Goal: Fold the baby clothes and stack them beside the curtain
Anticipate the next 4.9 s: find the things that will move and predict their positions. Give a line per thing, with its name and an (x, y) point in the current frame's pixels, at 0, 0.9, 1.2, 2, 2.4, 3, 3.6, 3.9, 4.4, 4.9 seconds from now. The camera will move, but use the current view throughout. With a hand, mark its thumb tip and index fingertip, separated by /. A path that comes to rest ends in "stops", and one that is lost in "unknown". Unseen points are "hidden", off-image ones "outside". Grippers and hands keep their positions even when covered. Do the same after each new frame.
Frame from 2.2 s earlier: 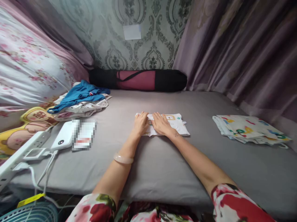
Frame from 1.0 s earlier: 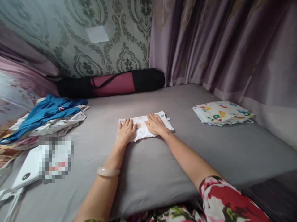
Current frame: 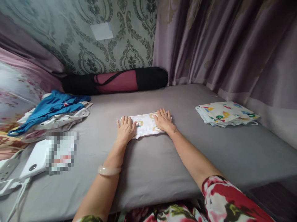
white baby garment with orange cartoon prints: (145, 125) (145, 125) (145, 126) (147, 126) (149, 124) (198, 108) (232, 105) (234, 105) (224, 111) (221, 110)
left hand: (135, 122)/(131, 118) (125, 121)/(120, 120) (123, 124)/(120, 128) (126, 125)/(123, 133) unknown
right hand: (155, 115)/(158, 110) (162, 111)/(163, 109) (169, 114)/(171, 115) (166, 122)/(166, 117) (167, 122)/(167, 119) (218, 106)/(215, 107) (253, 97)/(253, 96) (258, 97)/(259, 96) (250, 105)/(250, 104) (237, 103)/(237, 105)

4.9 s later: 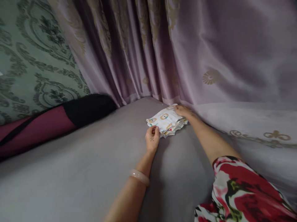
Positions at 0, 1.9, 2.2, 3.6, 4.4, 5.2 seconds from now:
white baby garment with orange cartoon prints: (166, 118) (151, 135) stops
blue Pepsi T-shirt: outside outside outside outside (53, 148) (78, 132)
left hand: (159, 127)/(158, 127) (42, 206)/(48, 206) outside outside outside outside

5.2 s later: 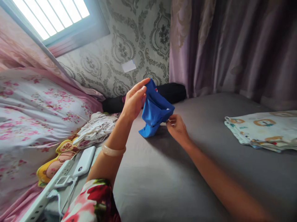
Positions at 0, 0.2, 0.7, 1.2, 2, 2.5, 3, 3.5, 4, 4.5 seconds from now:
blue Pepsi T-shirt: (155, 110) (160, 110) (162, 119) (175, 123) (185, 125) (163, 128) (170, 134) (178, 141) (171, 150) (166, 150)
left hand: (145, 86)/(150, 80) (140, 79)/(149, 76) (152, 88)/(155, 83) (159, 123)/(163, 103) (170, 127)/(172, 123) (149, 108)/(151, 105) unknown
right hand: (167, 120)/(170, 117) (173, 114)/(177, 110) (171, 120)/(172, 108) (189, 104)/(185, 105) (198, 101)/(194, 105) (165, 150)/(156, 146) (176, 119)/(173, 113) (201, 108)/(193, 111) (192, 130)/(191, 131) (179, 131)/(178, 132)

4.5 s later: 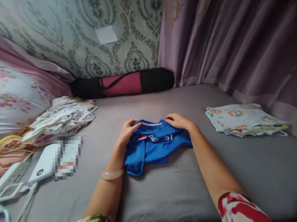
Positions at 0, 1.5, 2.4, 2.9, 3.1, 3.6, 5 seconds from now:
blue Pepsi T-shirt: (154, 142) (146, 124) (153, 117) (142, 99) (148, 102) (151, 107) (135, 108)
left hand: (142, 123)/(140, 122) (79, 63)/(87, 75) (87, 48)/(84, 53) (83, 24)/(86, 32) (89, 25)/(92, 34) (94, 23)/(94, 27) unknown
right hand: (166, 120)/(164, 121) (181, 45)/(178, 54) (179, 35)/(180, 42) (182, 13)/(179, 27) (190, 15)/(186, 27) (198, 14)/(190, 27) unknown

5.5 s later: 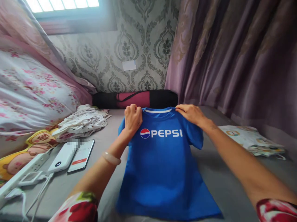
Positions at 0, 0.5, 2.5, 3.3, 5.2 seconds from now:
blue Pepsi T-shirt: (162, 160) (160, 156) (157, 149) stops
left hand: (141, 111)/(141, 112) (143, 118)/(143, 118) (138, 123)/(135, 123) (129, 121)/(126, 121) (127, 122)/(124, 121)
right hand: (177, 110)/(174, 109) (168, 120)/(168, 120) unknown

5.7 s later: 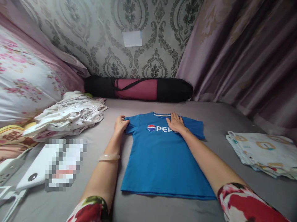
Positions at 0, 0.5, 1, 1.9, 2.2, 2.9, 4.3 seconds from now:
right hand: (167, 118)/(172, 113) (145, 120)/(148, 114) (142, 122)/(145, 115) (167, 120)/(169, 115) (173, 120)/(174, 115) (193, 124)/(191, 119) (216, 183)/(208, 177)

